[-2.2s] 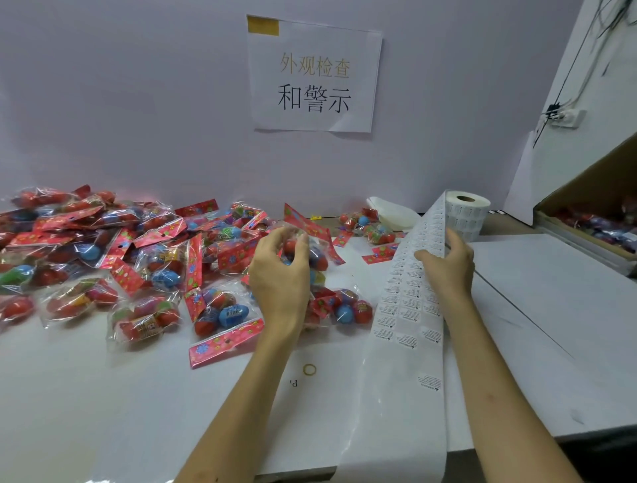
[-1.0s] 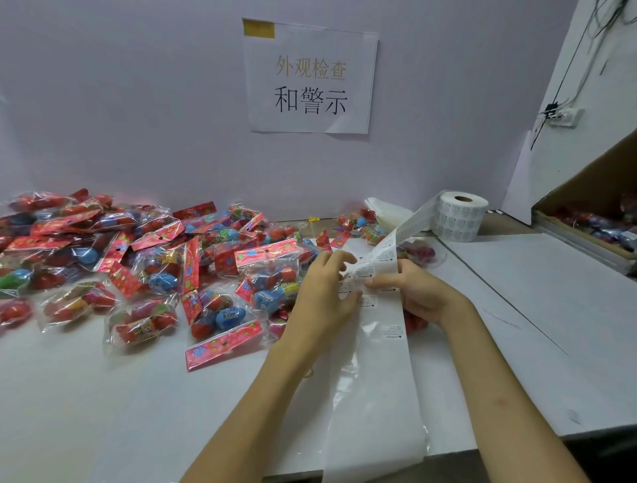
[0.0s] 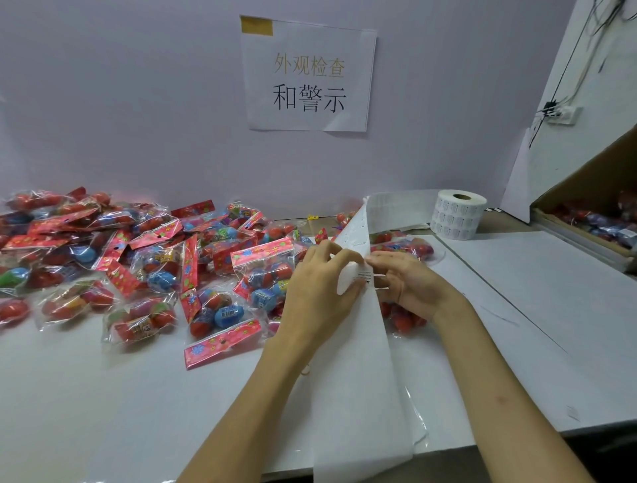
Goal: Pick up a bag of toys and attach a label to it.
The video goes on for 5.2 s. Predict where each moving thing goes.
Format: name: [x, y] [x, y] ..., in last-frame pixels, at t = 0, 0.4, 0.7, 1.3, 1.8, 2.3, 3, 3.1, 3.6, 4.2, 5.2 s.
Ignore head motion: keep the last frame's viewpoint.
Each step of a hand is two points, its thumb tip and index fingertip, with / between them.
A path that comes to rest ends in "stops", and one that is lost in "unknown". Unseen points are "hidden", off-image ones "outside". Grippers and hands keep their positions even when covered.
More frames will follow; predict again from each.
long white label backing strip: [356, 334] [351, 335] [347, 336] [348, 340] [352, 341] [371, 335] [362, 336] stops
bag of toy eggs with red header: [268, 277] [268, 277] [268, 277] [268, 277] [268, 277] [268, 277] [268, 277] [268, 277] [279, 264] [312, 260] [346, 250]
small white label: [363, 276] [360, 273] [358, 272] [361, 269] [363, 267] [352, 247] [340, 257] [342, 257] [344, 224] [357, 218] hidden
left hand: [364, 280]/[358, 261] [355, 273]/[352, 260] [350, 271]/[348, 264] [354, 270]/[346, 259] [352, 267]/[348, 263] [342, 251]/[339, 247] [325, 269]/[338, 256] [325, 267]/[338, 252] [262, 278]/[263, 245] [270, 256]/[283, 245] [353, 271]/[343, 253]
right hand: [362, 259]/[351, 262] [363, 258]/[350, 259] [363, 257]/[352, 259] [367, 253]/[358, 254] [368, 253]/[363, 254] [388, 261]/[387, 259] [348, 259]/[347, 256] [348, 259]/[350, 260] [342, 267]/[346, 221] [329, 262]/[358, 217] [359, 249]/[379, 219]

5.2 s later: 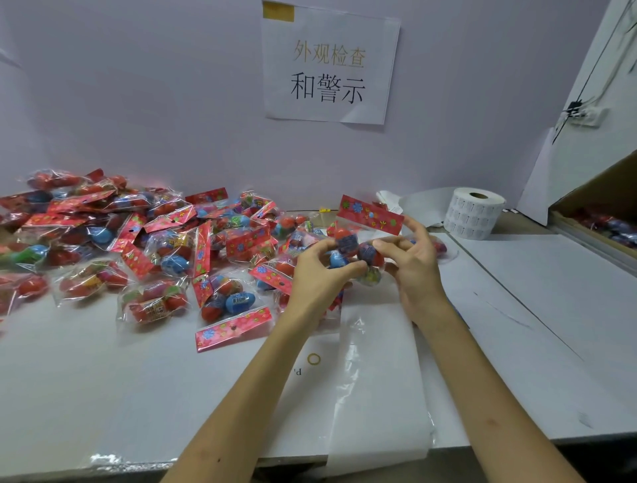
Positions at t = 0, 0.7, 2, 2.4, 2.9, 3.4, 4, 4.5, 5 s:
bag of toy eggs with red header: [360, 242] [312, 231] [292, 233] [291, 232] [311, 227] [333, 226] [334, 227] [337, 229] [340, 230]
small white label: hidden [372, 218] [329, 232] [326, 237] [346, 237] [361, 249] [359, 243] [354, 247] [359, 246]
left hand: [366, 264]/[357, 246] [329, 233]/[316, 231] [334, 239]/[322, 235] [323, 240]/[305, 241] [342, 244]/[323, 235] [359, 251]/[343, 234] [350, 239]/[324, 227] [358, 251]/[332, 232] [354, 240]/[329, 227]
right hand: [372, 242]/[394, 213] [399, 228]/[377, 219] [349, 255]/[334, 230] [346, 261]/[333, 234] [349, 243]/[352, 225] [366, 232]/[355, 250] [354, 250]/[347, 240] [355, 244]/[351, 250] [365, 235]/[348, 246]

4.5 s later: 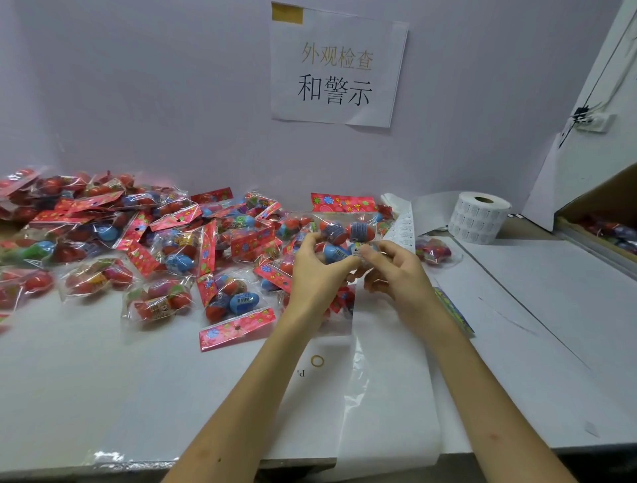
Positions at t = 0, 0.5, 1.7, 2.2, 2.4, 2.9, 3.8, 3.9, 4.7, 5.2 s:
bag of toy eggs with red header: [342, 231] [346, 231] [345, 228] [343, 231] [342, 229] [342, 229] [364, 256] [363, 258] [389, 279] hidden
small white label: [359, 249] [365, 248] [370, 249] [365, 250] [365, 249] [366, 249] [373, 289] [376, 291] [371, 311] hidden
left hand: [363, 253]/[338, 234] [359, 242]/[335, 228] [368, 247]/[335, 214] [354, 237]/[326, 216] [354, 235]/[325, 214] [353, 236]/[333, 220] [352, 238]/[364, 259] [347, 241]/[361, 260] [363, 245]/[370, 246] [353, 244]/[361, 242]
right hand: [360, 246]/[356, 252] [370, 237]/[353, 248] [378, 232]/[356, 251] [372, 238]/[352, 252] [374, 238]/[353, 251] [363, 249]/[355, 246] [373, 248]/[376, 251] [371, 247]/[375, 259] [396, 254]/[397, 260] [522, 247]/[516, 236]

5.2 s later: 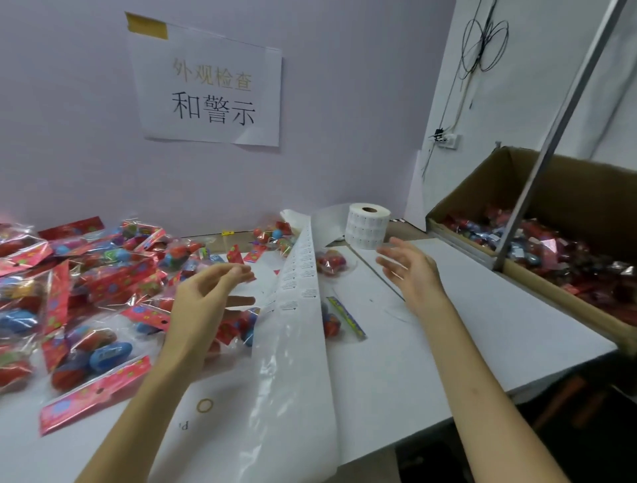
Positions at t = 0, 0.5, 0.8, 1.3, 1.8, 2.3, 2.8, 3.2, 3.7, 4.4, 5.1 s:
bag of toy eggs with blue-green header: [199, 264] [199, 264] [194, 270] [215, 242] [222, 246] [237, 275] [223, 288] [222, 289] [224, 292] [242, 262] [207, 267]
left hand: [238, 269]/[248, 266] [241, 290]/[254, 288] [242, 297]/[257, 296] [248, 291]/[255, 286] [219, 254]/[200, 257] [245, 270]/[233, 260] [223, 269]/[234, 269] [210, 258]/[230, 263] [210, 259]/[219, 260] [258, 282]/[238, 251] [226, 271]/[177, 236]
right hand: [396, 251]/[391, 242] [263, 233]/[262, 222] [194, 269]/[218, 270] [233, 235]/[244, 228] [255, 252]/[251, 243] [258, 259]/[256, 242] [233, 269]/[230, 262] [233, 272]/[231, 276] [234, 267]/[231, 273] [254, 251]/[251, 248] [293, 271]/[316, 243]

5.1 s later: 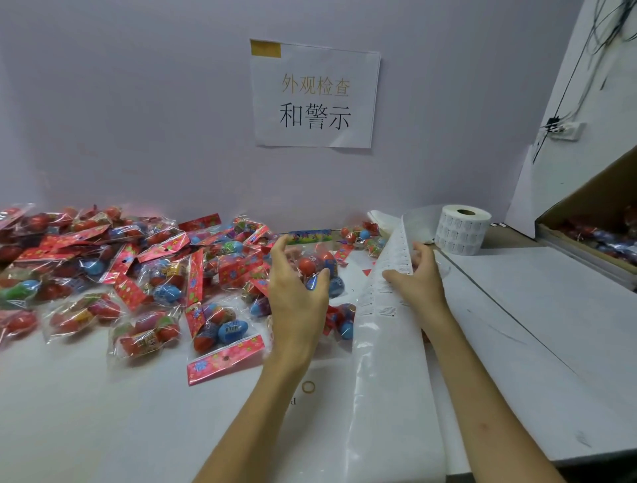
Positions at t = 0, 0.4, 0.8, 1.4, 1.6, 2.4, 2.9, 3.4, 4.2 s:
long white label backing strip: [390, 344] [369, 342] [370, 343] [371, 345] [372, 344] [358, 344] stops
bag of toy eggs with blue-green header: [314, 262] [313, 260] [297, 251] [290, 281] [283, 288] [270, 294] stops
left hand: [327, 267]/[287, 232] [313, 274]/[276, 228] [299, 259]/[309, 244] [284, 262]/[263, 245] [305, 257]/[290, 237] [353, 279]/[349, 263] [343, 279]/[337, 278] [345, 279]/[338, 270] [341, 272]/[337, 266]
right hand: [385, 272]/[409, 245] [365, 279]/[364, 268] [366, 274]/[359, 269] [368, 268]/[363, 261] [371, 261]/[364, 260] [360, 277]/[345, 273] [353, 282]/[338, 281] [357, 265]/[341, 271] [357, 262]/[344, 271]

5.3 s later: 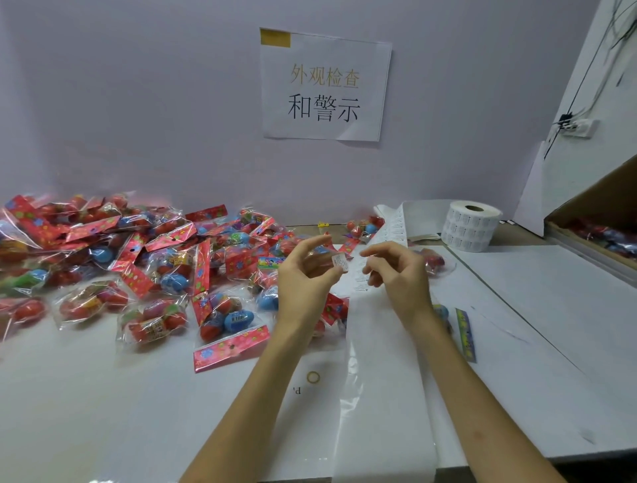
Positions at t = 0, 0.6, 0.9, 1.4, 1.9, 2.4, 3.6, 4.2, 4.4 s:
bag of toy eggs with blue-green header: [276, 285] [276, 285] [293, 284] [312, 256] [325, 241] [338, 264] [298, 249] [291, 248] [291, 250]
small white label: [339, 263] [352, 258] [348, 235] [354, 228] [369, 221] [367, 223] [347, 234] [326, 248] [325, 249]
left hand: [342, 267]/[330, 234] [299, 264]/[303, 225] [255, 266]/[255, 246] [278, 262]/[277, 237] [324, 242]/[316, 245] [342, 273]/[337, 255] [310, 247]/[308, 246] [308, 247]/[301, 250] [310, 250]/[300, 250]
right hand: [372, 260]/[363, 255] [356, 260]/[355, 259] [349, 266]/[352, 233] [327, 276]/[354, 229] [346, 265]/[368, 224] [352, 251]/[367, 227] [376, 241]/[347, 238] [353, 256]/[330, 250] [343, 266]/[330, 246]

